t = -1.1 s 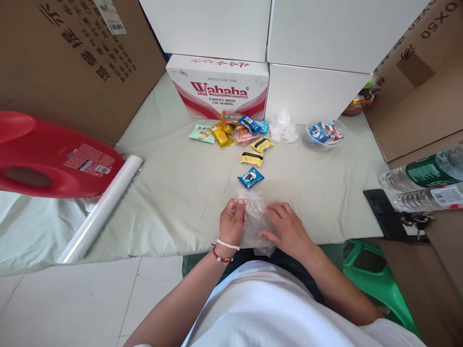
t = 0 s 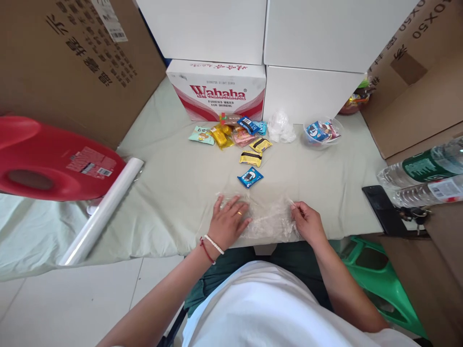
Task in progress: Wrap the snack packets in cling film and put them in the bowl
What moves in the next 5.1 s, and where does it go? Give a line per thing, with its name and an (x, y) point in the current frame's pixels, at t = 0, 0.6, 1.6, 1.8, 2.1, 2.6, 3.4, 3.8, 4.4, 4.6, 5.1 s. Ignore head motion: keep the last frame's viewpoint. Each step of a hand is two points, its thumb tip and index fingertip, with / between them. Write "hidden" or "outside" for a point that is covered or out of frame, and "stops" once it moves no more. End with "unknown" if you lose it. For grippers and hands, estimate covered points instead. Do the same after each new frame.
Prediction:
clear cling film sheet: (264, 216) (264, 219) (349, 251) (373, 260) hidden hidden hidden hidden hidden hidden hidden
clear cling film sheet: hidden hidden hidden hidden (281, 123) (278, 146) (272, 196) (272, 204) (259, 208) (257, 208) (261, 203)
left hand: (247, 218)/(251, 208) (247, 238)/(248, 199) (221, 225)/(222, 205) (220, 223)/(222, 206) (216, 222)/(220, 208) (209, 219)/(212, 210) (264, 205)/(261, 208) (272, 217)/(264, 191) (244, 195)/(244, 214) (238, 193)/(246, 210) (243, 195)/(253, 198)
right hand: (291, 206)/(289, 212) (287, 212)/(282, 203) unknown

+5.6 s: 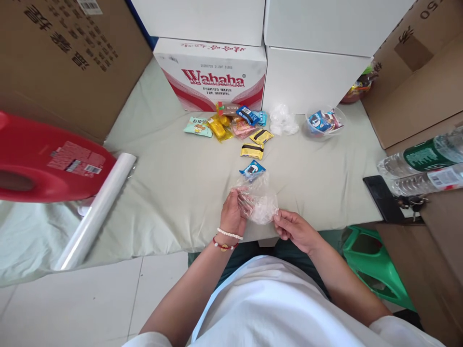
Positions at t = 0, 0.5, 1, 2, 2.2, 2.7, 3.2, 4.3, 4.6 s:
clear cling film sheet: (260, 200) (261, 205) (265, 206) (261, 194) (266, 198) (261, 192) (253, 202) (259, 206) (253, 219)
left hand: (236, 185)/(246, 190) (242, 188)/(249, 195) (241, 186)/(251, 194) (247, 198)/(251, 193) (266, 203)/(261, 197) (232, 188)/(228, 196) (212, 198)/(217, 196) (227, 232)/(231, 205) (215, 214)/(219, 203)
right hand: (275, 217)/(276, 224) (269, 218)/(269, 210) (265, 221)/(266, 208) (261, 209)/(259, 209) (269, 204)/(269, 205) (293, 196)/(296, 199) (288, 201)/(288, 204) (296, 203)/(294, 200) (298, 209)/(298, 202)

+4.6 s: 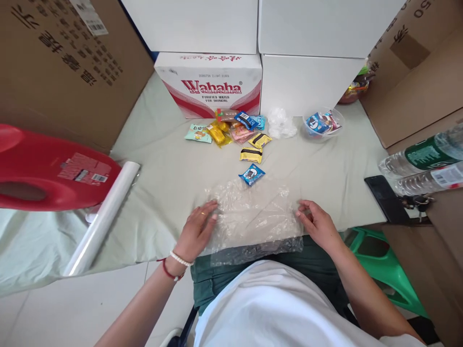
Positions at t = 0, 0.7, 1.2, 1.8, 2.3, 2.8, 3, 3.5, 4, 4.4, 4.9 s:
clear cling film sheet: (253, 222) (251, 218) (251, 216) (251, 216) (251, 216) (251, 216) (251, 216) (251, 216) (250, 211) stops
pink snack packet: (242, 133) (242, 133) (234, 133) (242, 135) (278, 140) (283, 158) (285, 167) (245, 213) (252, 214) (264, 217) (263, 219)
left hand: (215, 217)/(219, 206) (215, 214)/(218, 195) (215, 215)/(216, 195) (214, 216)/(216, 197) (214, 216)/(217, 196) (218, 219)/(218, 196) (223, 224)/(218, 195) (221, 236)/(218, 199) (221, 223)/(220, 198) (214, 223)/(217, 201) (233, 220)/(245, 216)
right hand: (298, 211)/(298, 203) (281, 186)/(280, 182) (248, 140)/(239, 136) (251, 140)/(243, 134) (281, 149)/(282, 142) unknown

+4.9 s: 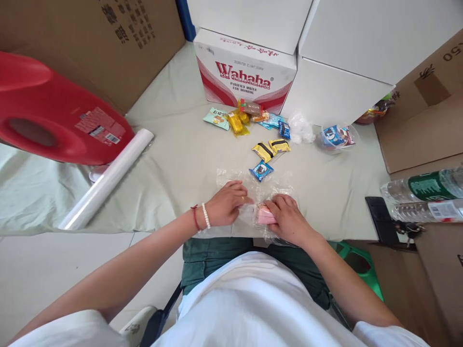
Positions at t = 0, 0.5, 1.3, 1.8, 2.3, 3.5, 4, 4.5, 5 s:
pink snack packet: (266, 215) (269, 215) (293, 207) (254, 209) (256, 210) (250, 208) (257, 205) stops
left hand: (239, 210)/(251, 209) (234, 217)/(231, 215) (228, 238)/(233, 199) (227, 238)/(233, 199) (230, 220)/(234, 197) (212, 214)/(227, 200) (223, 232)/(223, 230) (227, 194)/(224, 202) (225, 191)/(223, 200)
right hand: (273, 221)/(264, 203) (272, 223)/(267, 204) (297, 216)/(288, 201) (258, 219)/(250, 199) (263, 215)/(252, 203) (257, 219)/(251, 200) (287, 237)/(277, 233) (288, 195)/(285, 195) (259, 199)/(258, 198)

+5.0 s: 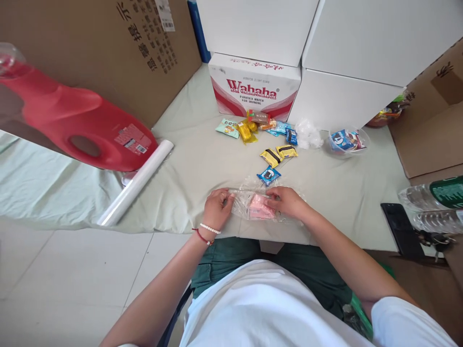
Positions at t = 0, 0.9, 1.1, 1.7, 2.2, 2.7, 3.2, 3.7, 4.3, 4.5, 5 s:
clear cling film sheet: (260, 202) (265, 206) (267, 207) (266, 206) (267, 207) (265, 208) (261, 214) (260, 215) (269, 213) (270, 212) (266, 213)
pink snack packet: (262, 206) (263, 214) (263, 212) (262, 212) (262, 214) (263, 215) (254, 213) (254, 214) (261, 213) stops
left hand: (233, 195)/(232, 203) (255, 218)/(263, 206) (254, 216)/(261, 208) (257, 216)/(261, 211) (255, 215)/(259, 210) (256, 216)/(260, 209) (239, 214)/(248, 214) unknown
right hand: (266, 203)/(265, 202) (265, 203)/(259, 202) (269, 182)/(267, 179) (266, 176)/(267, 179) (264, 190)/(262, 192) (263, 198)/(257, 199) (263, 221)/(246, 211) (262, 225)/(244, 215) (275, 236)/(260, 227) (287, 208)/(285, 189) (278, 233)/(268, 230)

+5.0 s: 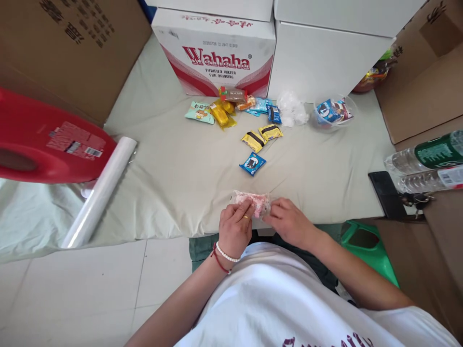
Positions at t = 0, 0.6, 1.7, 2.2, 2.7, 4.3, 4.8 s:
clear cling film sheet: (253, 204) (257, 206) (238, 199) (239, 196) (242, 201) (326, 105) (334, 98)
pink snack packet: (251, 203) (251, 202) (239, 201) (239, 196) (242, 201) (326, 105) (334, 98)
left hand: (249, 215)/(258, 205) (249, 215)/(265, 204) (232, 209)/(225, 193) (238, 215)/(243, 201) (238, 206)/(240, 198) unknown
right hand: (269, 220)/(259, 219) (273, 214)/(277, 202) (247, 196)/(247, 197) (244, 203)/(238, 201) (248, 203)/(242, 197) (339, 97)/(341, 95) (291, 95)/(288, 93)

